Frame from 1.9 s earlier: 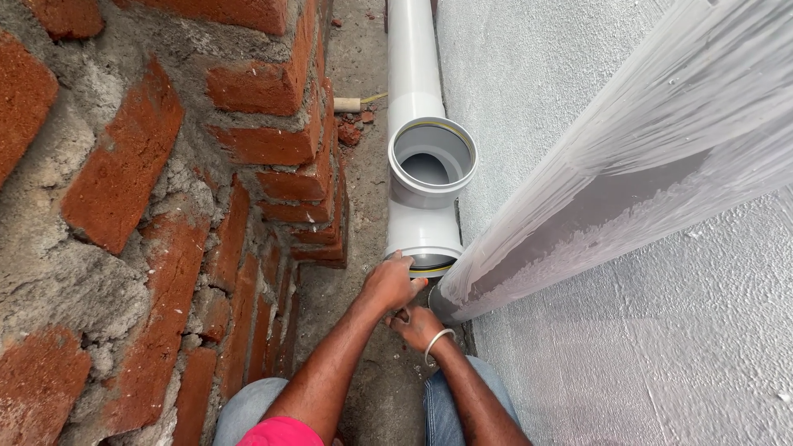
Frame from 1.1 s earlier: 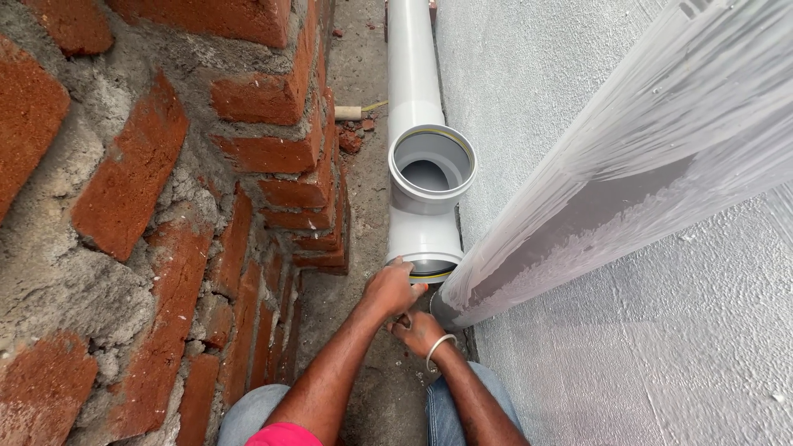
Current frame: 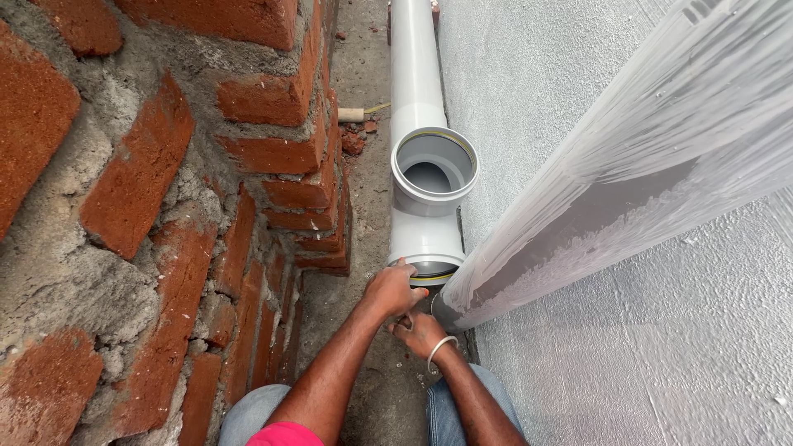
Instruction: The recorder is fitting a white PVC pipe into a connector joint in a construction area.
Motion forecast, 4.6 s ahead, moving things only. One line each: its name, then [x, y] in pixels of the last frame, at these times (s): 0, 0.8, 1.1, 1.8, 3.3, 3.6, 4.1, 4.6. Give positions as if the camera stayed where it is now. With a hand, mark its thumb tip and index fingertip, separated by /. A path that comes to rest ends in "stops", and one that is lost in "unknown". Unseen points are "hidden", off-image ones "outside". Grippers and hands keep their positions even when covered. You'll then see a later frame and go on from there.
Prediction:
left hand: [424, 296]/[410, 269] [424, 294]/[408, 269] [423, 293]/[409, 270] [424, 292]/[408, 269] [422, 254]/[388, 237] [419, 227]/[378, 177] [477, 342]/[544, 309] [435, 270]/[404, 226]

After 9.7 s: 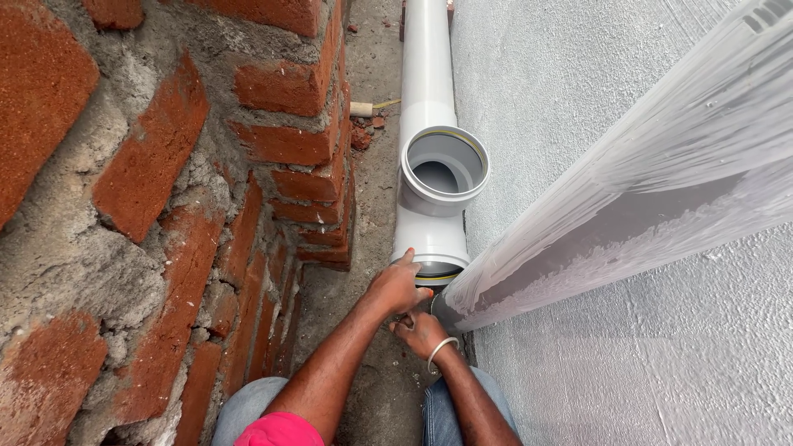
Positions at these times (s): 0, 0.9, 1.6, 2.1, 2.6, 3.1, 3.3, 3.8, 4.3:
left hand: [430, 298]/[415, 265] [430, 296]/[416, 265] [420, 300]/[409, 267] [419, 295]/[407, 265] [415, 290]/[402, 264] [430, 297]/[418, 267] stops
right hand: [390, 327]/[401, 323] [391, 328]/[403, 324] [382, 329]/[392, 318] [383, 328]/[393, 318] [381, 326]/[387, 316] [393, 328]/[403, 318] stops

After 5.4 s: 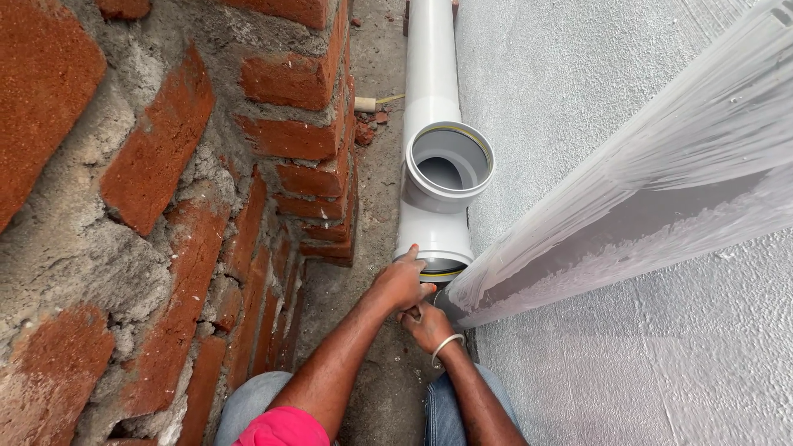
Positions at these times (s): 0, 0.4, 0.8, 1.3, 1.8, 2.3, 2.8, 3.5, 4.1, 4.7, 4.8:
left hand: [433, 291]/[421, 263] [418, 279]/[396, 253] [421, 281]/[394, 248] [425, 285]/[395, 246] [432, 285]/[397, 246] stops

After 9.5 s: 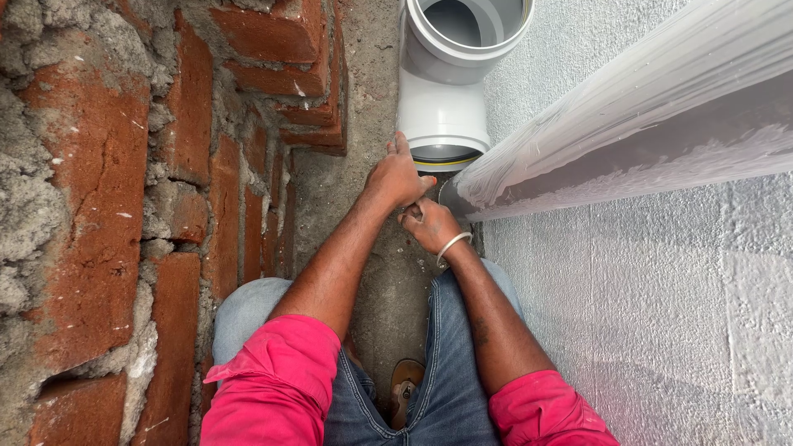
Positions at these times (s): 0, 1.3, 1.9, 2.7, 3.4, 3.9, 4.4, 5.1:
left hand: [432, 183]/[392, 131] [429, 188]/[390, 136] [432, 192]/[393, 140] [433, 194]/[393, 144] stops

